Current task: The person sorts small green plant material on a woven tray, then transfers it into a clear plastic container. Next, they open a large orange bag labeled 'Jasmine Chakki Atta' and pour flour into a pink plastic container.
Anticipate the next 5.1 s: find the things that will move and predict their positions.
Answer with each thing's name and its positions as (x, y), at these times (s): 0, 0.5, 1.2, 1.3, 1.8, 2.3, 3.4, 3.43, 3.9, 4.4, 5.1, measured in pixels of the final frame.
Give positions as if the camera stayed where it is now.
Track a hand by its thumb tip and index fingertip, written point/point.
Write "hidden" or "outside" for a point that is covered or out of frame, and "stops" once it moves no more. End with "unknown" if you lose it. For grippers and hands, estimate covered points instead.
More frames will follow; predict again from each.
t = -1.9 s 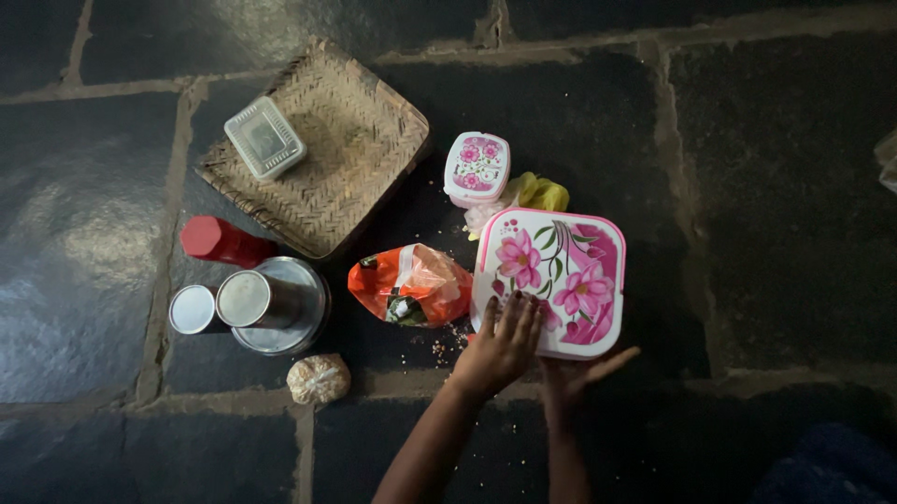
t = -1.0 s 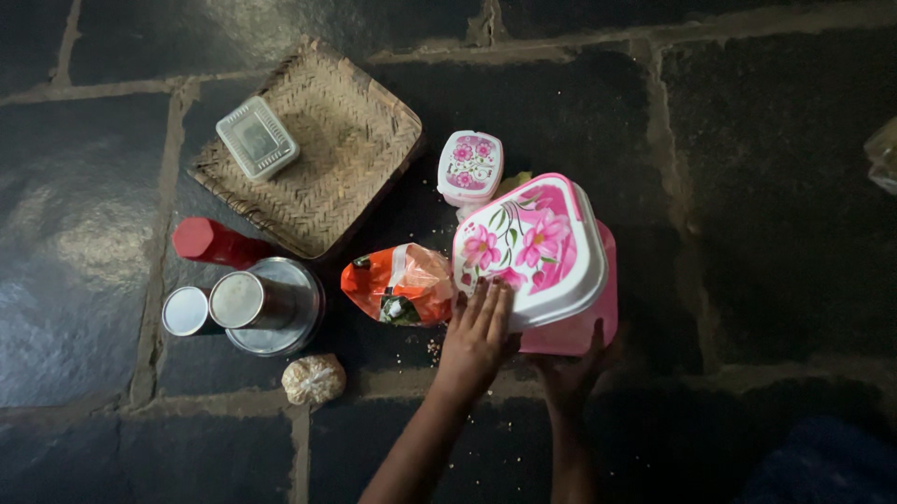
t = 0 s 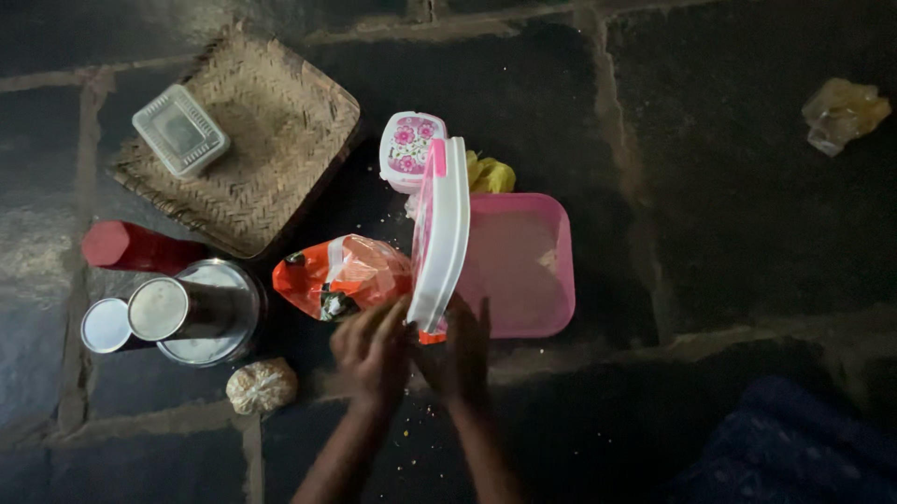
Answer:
large white floral lid: (440, 235) (410, 230) (373, 242) (375, 243) (365, 260) (369, 279) hidden hidden hidden hidden hidden
large pink plastic container: (505, 266) (505, 266) (505, 266) (505, 266) (505, 266) (505, 266) (405, 278) (409, 279) (425, 289) stops
orange Jasmine Chakki Atta flour bag: (343, 279) (337, 281) (218, 286) (195, 282) (149, 298) (241, 288) (230, 285) (236, 285) (274, 305) (312, 310) (326, 314)
left hand: (403, 318)/(391, 299) (340, 290)/(337, 287) (192, 277)/(175, 278) (162, 278)/(145, 280) (77, 280)/(60, 286) (194, 278)/(185, 279) (193, 282)/(174, 290) (204, 286)/(184, 293) (274, 301)/(277, 304) (382, 302)/(363, 282) (400, 295)/(411, 254)
right hand: (406, 335)/(438, 300) (408, 319)/(413, 307) (385, 325)/(375, 301) (385, 323)/(374, 299) (376, 342)/(368, 311) (428, 332)/(455, 303) (353, 352)/(353, 329) (358, 352)/(360, 330) (366, 368)/(395, 301) (333, 346)/(358, 288) (368, 327)/(350, 309)

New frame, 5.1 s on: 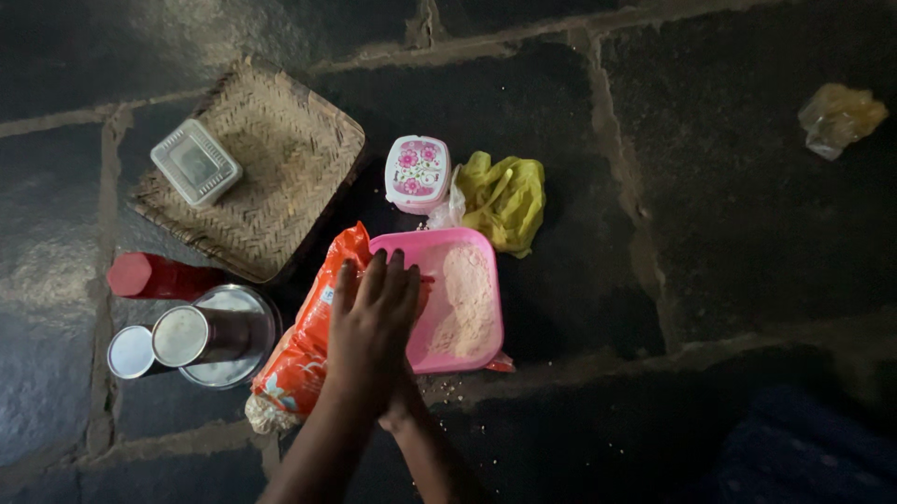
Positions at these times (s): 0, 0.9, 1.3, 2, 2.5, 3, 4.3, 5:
orange Jasmine Chakki Atta flour bag: (334, 329) (364, 311) (356, 308) (344, 304) (353, 300) (373, 288) (405, 275) (396, 280)
left hand: (406, 308)/(416, 268) (384, 397)/(309, 354) (357, 387)/(314, 357) (338, 365)/(322, 332) (335, 359)/(312, 323) (328, 341)/(317, 300) (347, 297)/(331, 265) (326, 298)/(331, 283)
right hand: (375, 341)/(357, 322) (415, 328)/(375, 316) (393, 329)/(369, 317) (459, 286)/(461, 289) (437, 286)/(428, 271) (438, 288)/(443, 255) (460, 281)/(463, 269) (457, 281)/(463, 274)

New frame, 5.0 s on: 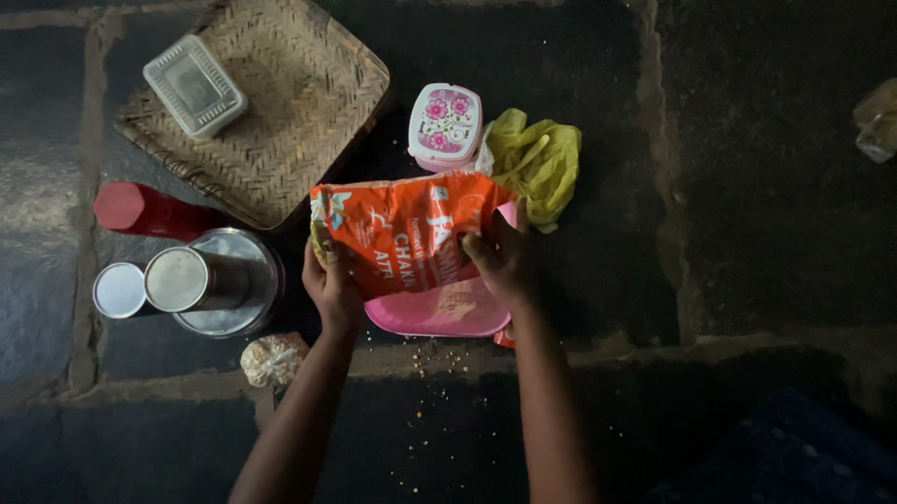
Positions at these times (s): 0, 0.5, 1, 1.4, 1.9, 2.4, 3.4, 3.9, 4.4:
orange Jasmine Chakki Atta flour bag: (405, 232) (406, 236) (407, 235) (391, 228) (393, 228) (390, 226) (384, 230) (382, 228) (374, 239)
left hand: (331, 246)/(335, 231) (326, 257)/(336, 238) (325, 255)/(334, 239) (311, 254)/(325, 251) (316, 257)/(319, 239) (307, 252)/(320, 245) (308, 266)/(313, 249) (304, 267)/(311, 250) (300, 271)/(306, 260)
right hand: (470, 238)/(473, 232) (483, 242)/(481, 210) (486, 247)/(477, 213) (476, 229)/(464, 207) (473, 227)/(472, 202) (483, 222)/(478, 200) (476, 227)/(486, 201) (476, 224)/(482, 201) (485, 239)/(474, 207)

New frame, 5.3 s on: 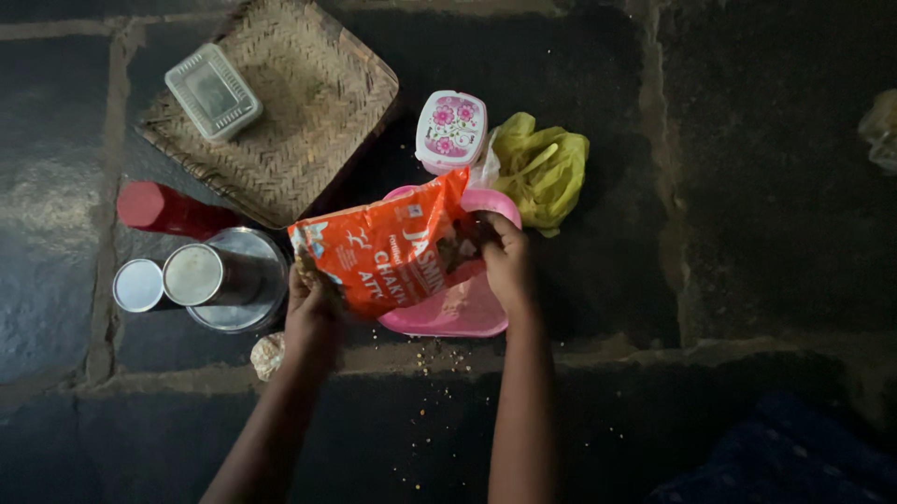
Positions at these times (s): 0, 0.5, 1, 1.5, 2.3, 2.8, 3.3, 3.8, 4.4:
orange Jasmine Chakki Atta flour bag: (388, 248) (382, 250) (378, 248) (379, 241) (377, 238) (381, 236) (384, 234) (357, 235) (365, 267)
left hand: (320, 275)/(315, 256) (302, 278)/(305, 251) (300, 279)/(303, 254) (368, 305)/(267, 256) (387, 306)/(292, 254) (388, 306)/(285, 245) (343, 277)/(282, 231) (318, 261)/(311, 240) (322, 290)/(315, 269)
right hand: (480, 240)/(469, 216) (444, 286)/(462, 270) (417, 279)/(429, 248) (419, 269)/(417, 241) (434, 259)/(416, 236) (432, 257)/(417, 232) (432, 256)/(422, 237) (417, 320)/(423, 292) (436, 321)/(434, 332)

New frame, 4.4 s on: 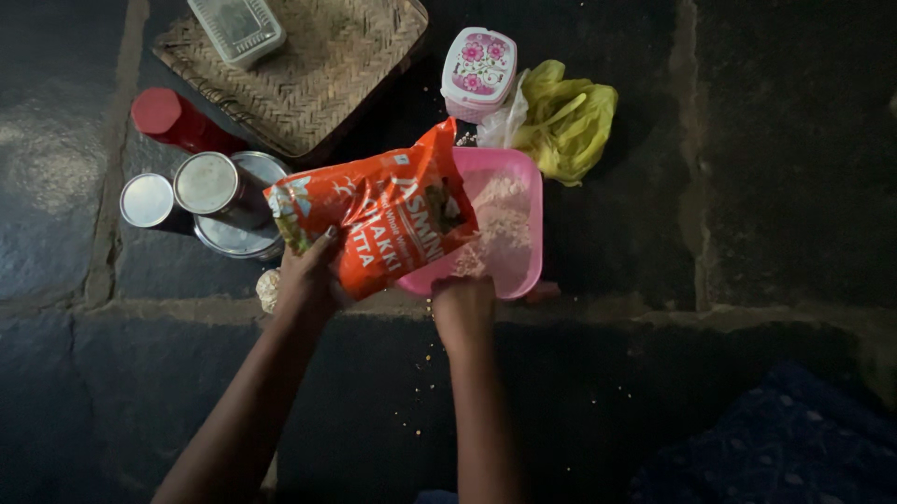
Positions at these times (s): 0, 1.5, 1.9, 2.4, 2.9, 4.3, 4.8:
orange Jasmine Chakki Atta flour bag: (378, 213) (399, 239) (408, 217) (414, 213) (420, 220) (427, 214) (430, 221)
left hand: (335, 230)/(328, 212) (349, 250)/(359, 231) (358, 227)/(361, 217) (364, 225)/(355, 199) (383, 236)/(319, 194) (371, 236)/(325, 215) (375, 250)/(335, 229)
right hand: (443, 278)/(440, 290) (462, 212)/(483, 150) (474, 186)/(487, 178) (483, 179)/(495, 157) (492, 187)/(502, 173) (492, 221)/(498, 192) (491, 229)/(496, 198)

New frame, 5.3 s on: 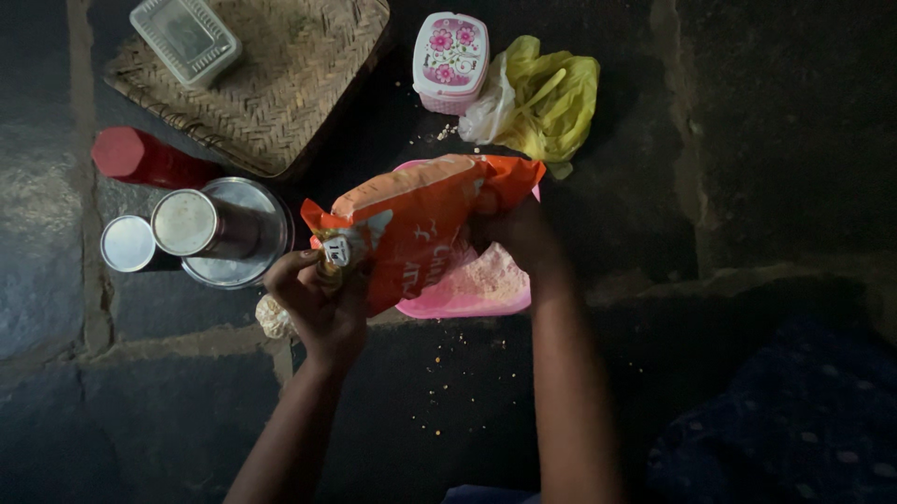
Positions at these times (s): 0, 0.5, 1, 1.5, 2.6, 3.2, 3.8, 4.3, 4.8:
orange Jasmine Chakki Atta flour bag: (409, 225) (414, 228) (421, 234) (418, 241) (417, 241) (444, 214) (427, 219) (422, 213) (421, 209)
left hand: (366, 268)/(316, 254) (369, 271)/(321, 260) (379, 274)/(329, 254) (362, 269)/(318, 250) (365, 272)/(317, 248) (307, 289)/(323, 211) (414, 278)/(400, 244) (403, 273)/(386, 228) (406, 265)/(399, 230)
right hand: (471, 218)/(470, 188) (465, 210)/(460, 192) (459, 230)/(463, 195) (476, 240)/(479, 190) (470, 234)/(482, 199) (503, 208)/(512, 182) (486, 216)/(499, 189) (474, 242)/(482, 199) (476, 250)/(486, 196)

